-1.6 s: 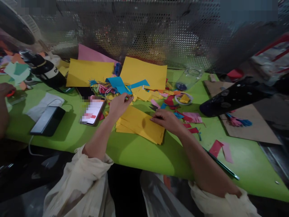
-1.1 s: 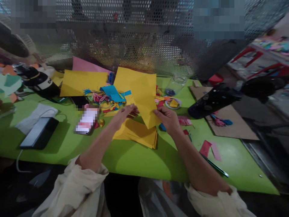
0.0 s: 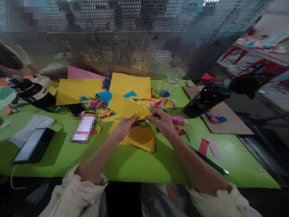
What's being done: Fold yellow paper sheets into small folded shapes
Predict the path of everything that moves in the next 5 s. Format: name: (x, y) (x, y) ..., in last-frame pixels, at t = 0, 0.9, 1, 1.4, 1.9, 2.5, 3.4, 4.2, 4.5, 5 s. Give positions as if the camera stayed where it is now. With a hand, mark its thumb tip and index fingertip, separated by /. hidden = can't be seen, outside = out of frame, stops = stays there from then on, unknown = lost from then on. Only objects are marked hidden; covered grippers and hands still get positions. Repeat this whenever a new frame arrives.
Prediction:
yellow paper sheet: (129, 108) (130, 110) (130, 109) (129, 111) (129, 111) (128, 111) (128, 113) (125, 107) (132, 110) (143, 108)
left hand: (139, 115)/(142, 114) (142, 118)/(144, 114) (142, 118)/(144, 115) (145, 121)/(143, 115) (144, 120)/(142, 113) (143, 119)/(141, 113) (144, 118)/(142, 113) (138, 114)/(134, 107) (142, 121)/(140, 118) (136, 113)/(134, 112)
right hand: (146, 116)/(151, 116) (146, 115)/(153, 116) (147, 115)/(153, 116) (146, 116)/(151, 117) (147, 116)/(152, 116) (145, 117)/(150, 114) (143, 120)/(143, 119) (152, 111)/(155, 114) (150, 113)/(152, 112) (145, 118)/(150, 119)

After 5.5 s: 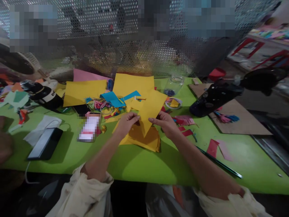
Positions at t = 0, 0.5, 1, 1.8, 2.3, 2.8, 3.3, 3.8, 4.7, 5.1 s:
yellow paper sheet: (150, 111) (155, 122) (156, 124) (151, 115) (154, 111) (154, 111) (151, 110) (150, 109) (151, 114) (144, 128)
left hand: (141, 116)/(140, 119) (141, 119)/(140, 122) (142, 118)/(140, 123) (138, 114)/(137, 119) (143, 117)/(141, 121) (144, 118)/(141, 123) (143, 116)/(139, 121) (142, 116)/(140, 121) (142, 118)/(137, 124) (140, 122)/(136, 127)
right hand: (148, 119)/(148, 114) (151, 118)/(152, 116) (154, 117)/(153, 119) (147, 120)/(144, 113) (148, 116)/(148, 113) (148, 116)/(147, 113) (146, 118)/(152, 119) (146, 119)/(151, 119) (151, 114)/(152, 116) (148, 119)/(145, 113)

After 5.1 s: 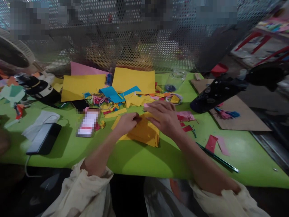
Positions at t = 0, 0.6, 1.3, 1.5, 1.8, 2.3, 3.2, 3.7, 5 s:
yellow paper sheet: (144, 124) (148, 123) (155, 105) (159, 104) (157, 110) (148, 104) (138, 100) (136, 98) (140, 101)
small dark scissors: hidden hidden hidden hidden hidden hidden (154, 112) (158, 107) (153, 111)
left hand: (140, 118)/(136, 122) (140, 119)/(132, 123) (143, 112)/(140, 118) (140, 109)/(138, 116) (143, 112)/(143, 122) (144, 112)/(141, 112) (134, 106)/(133, 105) (133, 105)/(131, 106) (135, 107)/(134, 107)
right hand: (148, 115)/(145, 108) (157, 106)/(158, 109) (149, 112)/(148, 109) (151, 110)/(152, 107) (150, 115)/(151, 112) (147, 116)/(146, 110) (155, 116)/(154, 112) (159, 111)/(160, 108) (152, 110)/(153, 113)

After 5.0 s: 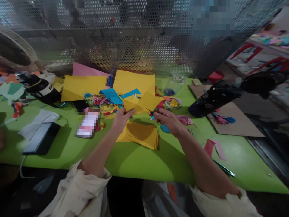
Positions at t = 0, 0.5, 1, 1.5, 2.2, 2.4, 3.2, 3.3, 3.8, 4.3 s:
yellow paper sheet: (141, 104) (141, 104) (142, 105) (139, 106) (139, 112) (139, 112) (138, 110) (139, 111) (145, 116) (149, 123)
small dark scissors: (153, 113) (153, 113) (153, 114) (151, 113) (152, 115) (152, 115) (155, 113) (158, 114) hidden hidden
left hand: (135, 109)/(135, 109) (136, 109)/(135, 109) (139, 111)/(138, 111) (139, 112)/(138, 112) (140, 114)/(140, 113) (141, 115)/(141, 114) (139, 114)/(137, 116) (138, 113)/(136, 116) (141, 119)/(147, 116) (144, 117)/(141, 122)
right hand: (153, 112)/(153, 116) (152, 113)/(153, 116) (151, 113)/(154, 116) (151, 112)/(154, 116) (150, 113)/(149, 114) (150, 114)/(147, 112) (153, 112)/(153, 114) (155, 114)/(155, 113) (150, 117)/(146, 112) (153, 118)/(148, 116)

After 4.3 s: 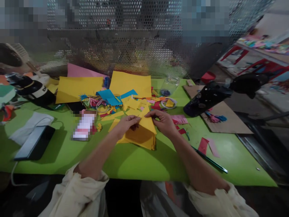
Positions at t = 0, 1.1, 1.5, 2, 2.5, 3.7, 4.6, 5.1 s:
yellow paper sheet: (146, 124) (142, 115) (145, 114) (146, 113) (144, 113) (145, 112) (147, 117) (147, 120)
right hand: (150, 118)/(145, 117) (143, 119)/(145, 119) (146, 116)/(148, 115) (146, 116)/(150, 116) (144, 117)/(148, 114) (144, 117)/(149, 115) (144, 119)/(144, 113) (145, 120)/(145, 117)

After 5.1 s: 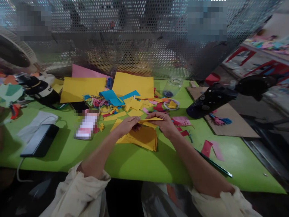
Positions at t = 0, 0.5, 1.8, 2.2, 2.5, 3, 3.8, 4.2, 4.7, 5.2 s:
yellow paper sheet: (149, 121) (150, 119) (149, 118) (147, 116) (147, 116) (148, 117) (149, 118) (151, 115) (151, 115) (146, 117)
right hand: (148, 121)/(148, 118) (147, 120)/(147, 115) (145, 119)/(147, 112) (146, 118)/(150, 118) (147, 118)/(151, 118) (144, 119)/(146, 118) (154, 111)/(155, 112) (150, 114)/(151, 114) (150, 113)/(151, 113) (151, 112)/(153, 115)

